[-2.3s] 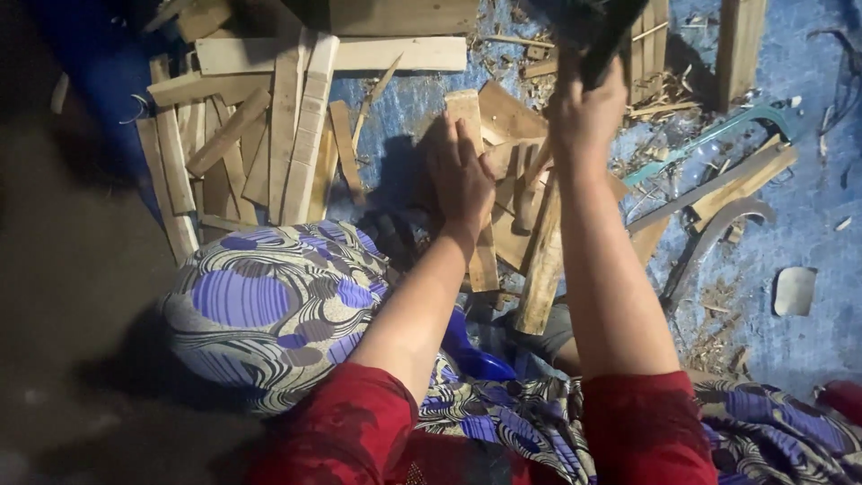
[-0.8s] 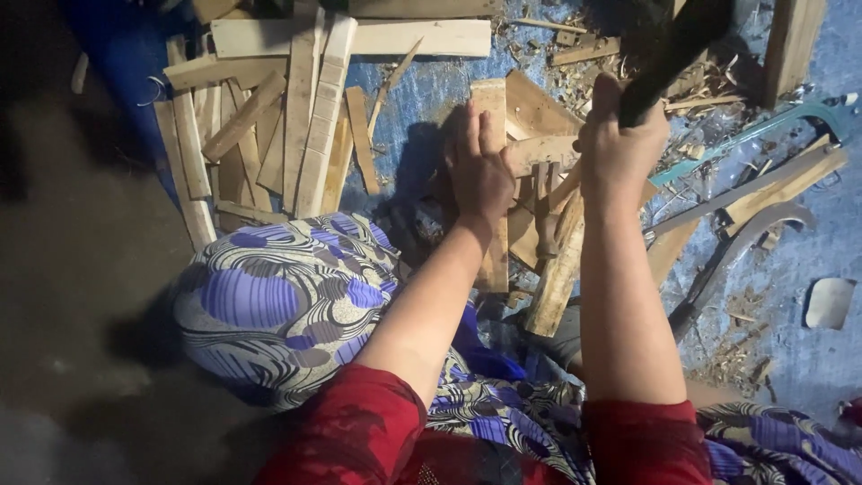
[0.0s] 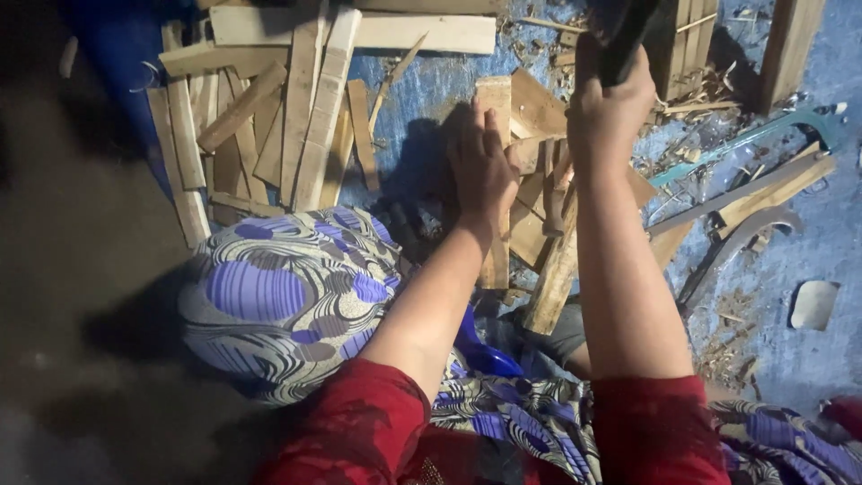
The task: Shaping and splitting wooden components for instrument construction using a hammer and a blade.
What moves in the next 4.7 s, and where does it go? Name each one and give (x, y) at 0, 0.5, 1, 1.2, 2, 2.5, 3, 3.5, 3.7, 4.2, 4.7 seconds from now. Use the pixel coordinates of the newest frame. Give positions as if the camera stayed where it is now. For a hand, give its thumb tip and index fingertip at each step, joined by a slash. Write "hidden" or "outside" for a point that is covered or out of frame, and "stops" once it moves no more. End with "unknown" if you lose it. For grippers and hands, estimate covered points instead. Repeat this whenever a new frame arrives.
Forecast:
claw hammer with black grip: (599, 101) (619, 176) (595, 119) (595, 105) (616, 137) (597, 90) (587, 121) (575, 90) (589, 124) (595, 184) (619, 202)
left hand: (512, 144)/(492, 114) (513, 145)/(493, 108) (512, 144)/(493, 109) (509, 142)/(492, 107) (515, 146)/(492, 113) (507, 146)/(492, 111) (509, 103)/(452, 75) (494, 109)/(458, 76) (496, 115)/(476, 72) (497, 109)/(474, 72) (498, 118)/(490, 70)
right hand: (590, 46)/(590, 56) (607, 142)/(593, 171) (587, 64)/(585, 84) (589, 39)/(589, 52) (603, 85)/(600, 109) (592, 36)/(602, 25) (573, 82)/(574, 100) (564, 38)/(564, 39) (570, 89)/(569, 108) (586, 154)/(585, 165) (615, 172)/(612, 186)

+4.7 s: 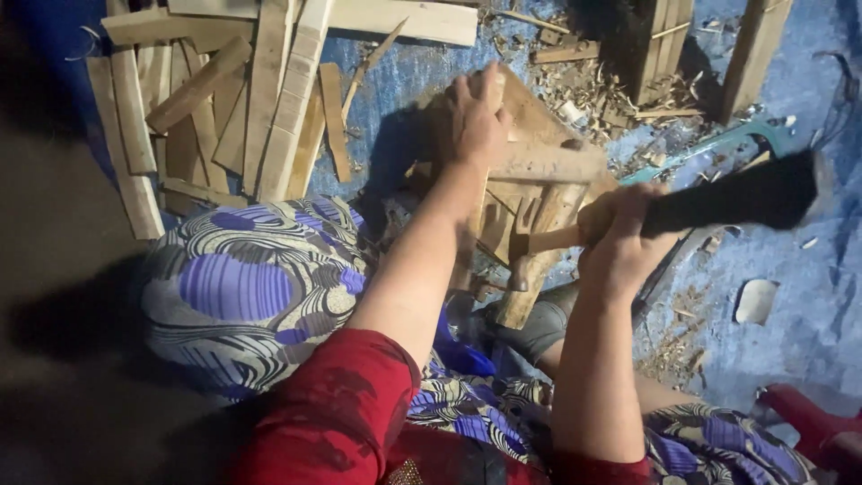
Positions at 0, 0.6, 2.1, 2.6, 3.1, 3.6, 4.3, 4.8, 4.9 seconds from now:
claw hammer with black grip: (633, 220) (576, 99) (649, 234) (773, 333) (798, 451) (783, 456) (747, 443) (647, 341) (632, 343)
thick pale wooden batten: (481, 186) (480, 179) (480, 188) (483, 165) (483, 165) (483, 165) (491, 163) (567, 143) (556, 145)
short thin wooden slat: (545, 163) (530, 154) (547, 169) (580, 167) (580, 167) (580, 167) (580, 141) (687, 207) (627, 250)
left hand: (497, 108)/(494, 55) (505, 109)/(500, 58) (510, 103)/(500, 61) (590, 138)/(596, 124) (638, 295)/(639, 298) (714, 199)/(720, 168) (511, 103)/(475, 83) (577, 96)/(549, 59) (558, 116)/(574, 87)
right hand: (632, 187)/(628, 202) (563, 53)/(561, 80) (706, 218)/(671, 233) outside/(849, 358) outside/(851, 479) (798, 442)/(781, 450) (788, 439)/(742, 430) (675, 352)/(646, 319) (632, 341)/(615, 312)

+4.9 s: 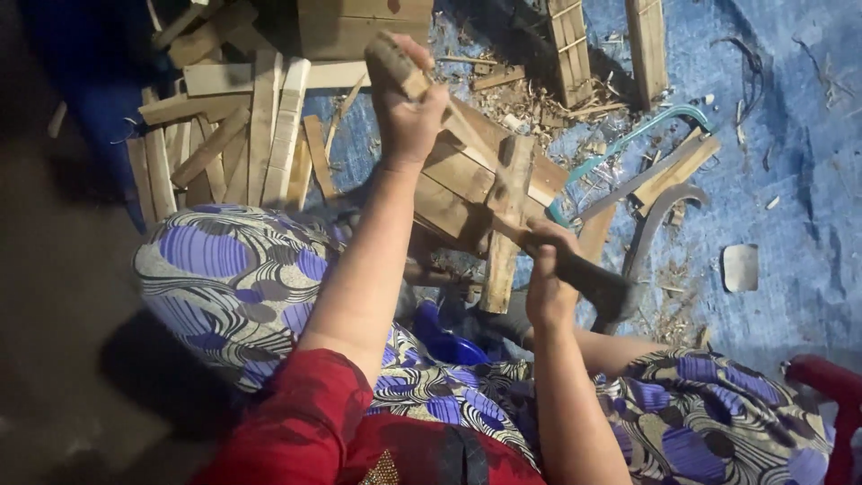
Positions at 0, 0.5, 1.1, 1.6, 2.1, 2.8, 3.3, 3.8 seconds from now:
claw hammer with black grip: (555, 256) (549, 265) (520, 311) (543, 252) (496, 228) (498, 223) (507, 223) (528, 277)
thick pale wooden batten: (411, 88) (406, 94) (440, 98) (427, 95) (438, 169) (440, 187) (440, 186) (407, 163)
short thin wooden slat: (482, 148) (411, 164) (508, 133) (509, 80) (502, 141) (496, 153) (489, 158) (488, 152)
left hand: (433, 85)/(422, 55) (384, 74)/(379, 33) outside outside (457, 65)/(432, 78) (440, 82)/(427, 93) (439, 87)/(430, 97) (391, 64)/(409, 35)
right hand: (550, 250)/(537, 235) (559, 256)/(539, 248) (513, 287)/(502, 266) (520, 260)/(533, 232) (488, 232)/(496, 218) (486, 228)/(492, 209) (495, 215)/(502, 192) (517, 257)/(521, 243)

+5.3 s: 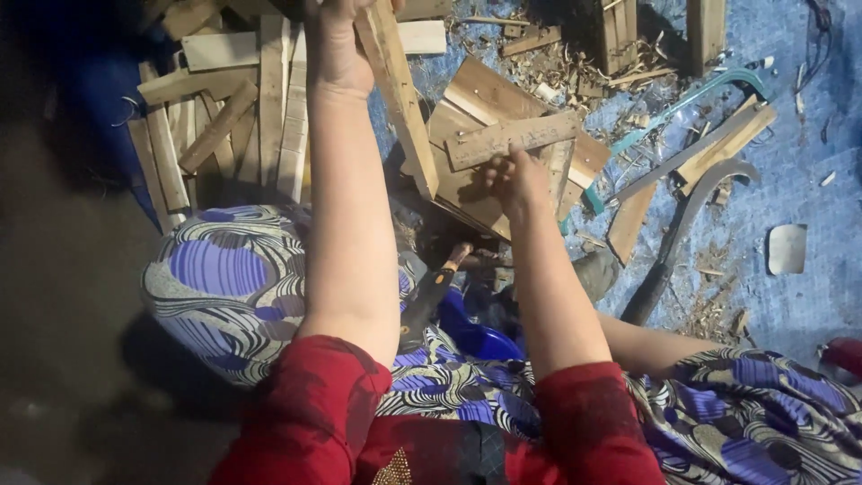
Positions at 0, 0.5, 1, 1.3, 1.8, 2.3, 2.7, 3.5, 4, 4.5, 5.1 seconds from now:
claw hammer with black grip: (438, 286) (438, 286) (438, 286) (449, 284) (592, 308) (571, 150) (544, 102) (496, 176) (491, 109) (488, 95) (483, 111)
thick pale wooden batten: (400, 94) (388, 72) (372, 43) (493, 108) (505, 151) (478, 161) (478, 166) (478, 174) (474, 169) (470, 166) (466, 170)
short thin wooden slat: (512, 139) (523, 141) (372, 135) (351, 133) stops
right hand: (517, 146)/(507, 153) (529, 135)/(523, 134) (447, 225)/(435, 201) (442, 334)/(425, 297) (660, 327)/(614, 308) (639, 85)/(596, 109) (574, 2)/(548, 54) (473, 141)/(470, 144) (467, 43)/(471, 54) (470, 31)/(470, 38) (460, 71)/(469, 62)

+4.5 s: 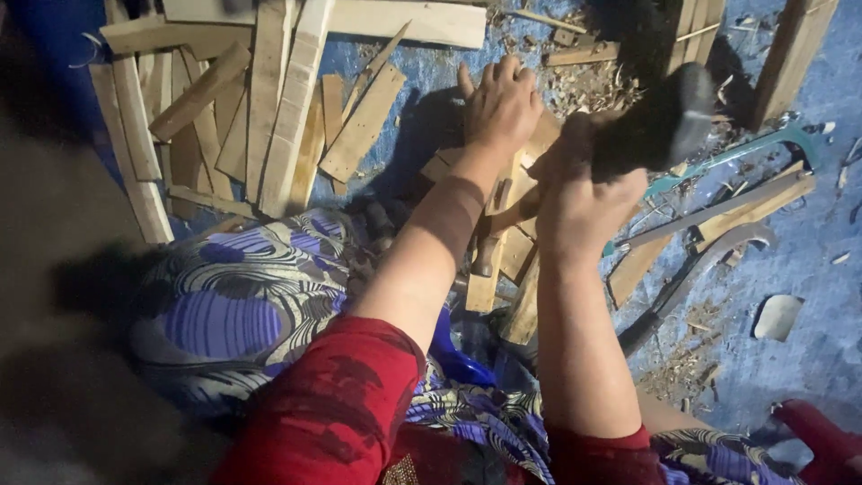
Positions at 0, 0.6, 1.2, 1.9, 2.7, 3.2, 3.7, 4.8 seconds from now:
claw hammer with black grip: (566, 175) (556, 194) (541, 320) outside outside (701, 446) (623, 168) (559, 239)
thick pale wooden batten: (501, 202) (496, 206) (487, 201) (521, 231) (521, 231) (514, 219) (518, 229) (475, 205)
left hand: (531, 90)/(526, 91) (529, 94)/(522, 96) (516, 82)/(510, 64) (623, 266)/(629, 269) (730, 228)/(700, 214) (534, 128)/(526, 78) (535, 137)/(531, 118) (532, 97)/(541, 60)
right hand: (580, 118)/(576, 124) (553, 162)/(567, 155) (526, 314)/(527, 310) outside outside (770, 439)/(738, 468) (685, 90)/(647, 107) (564, 210)/(565, 214)

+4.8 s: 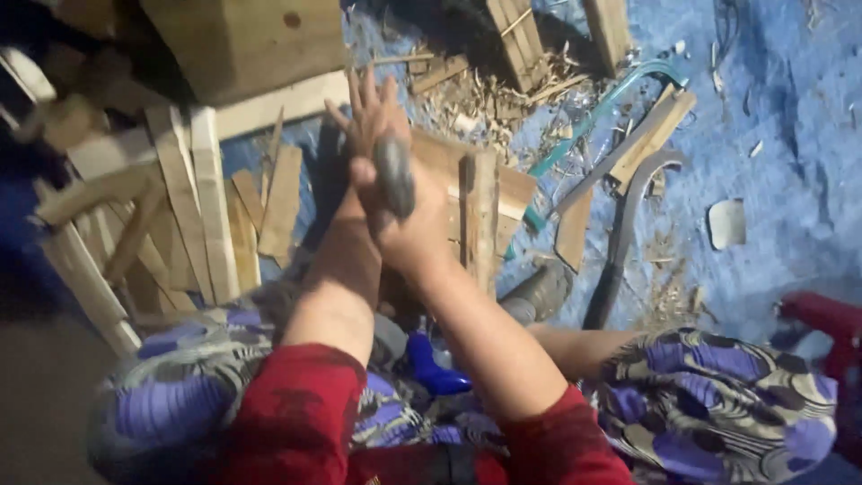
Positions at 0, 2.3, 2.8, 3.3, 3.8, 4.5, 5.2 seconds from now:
claw hammer with black grip: (393, 216) hidden hidden (652, 413) (829, 329) hidden hidden
thick pale wooden batten: (391, 222) (451, 231) stops
rough weathered wooden stick: (482, 229) (482, 229) (482, 229) (482, 229) (482, 229) (498, 242) (392, 300)
curved sickle blade: (621, 242) (621, 242) (621, 242) (621, 242) (621, 242) (621, 242) (653, 160)
left hand: (399, 118)/(392, 87) (608, 169)/(608, 169) (601, 163)/(597, 166) (484, 156)/(482, 156) (497, 338)/(474, 333) (498, 315)/(472, 297) (402, 327)/(385, 304)

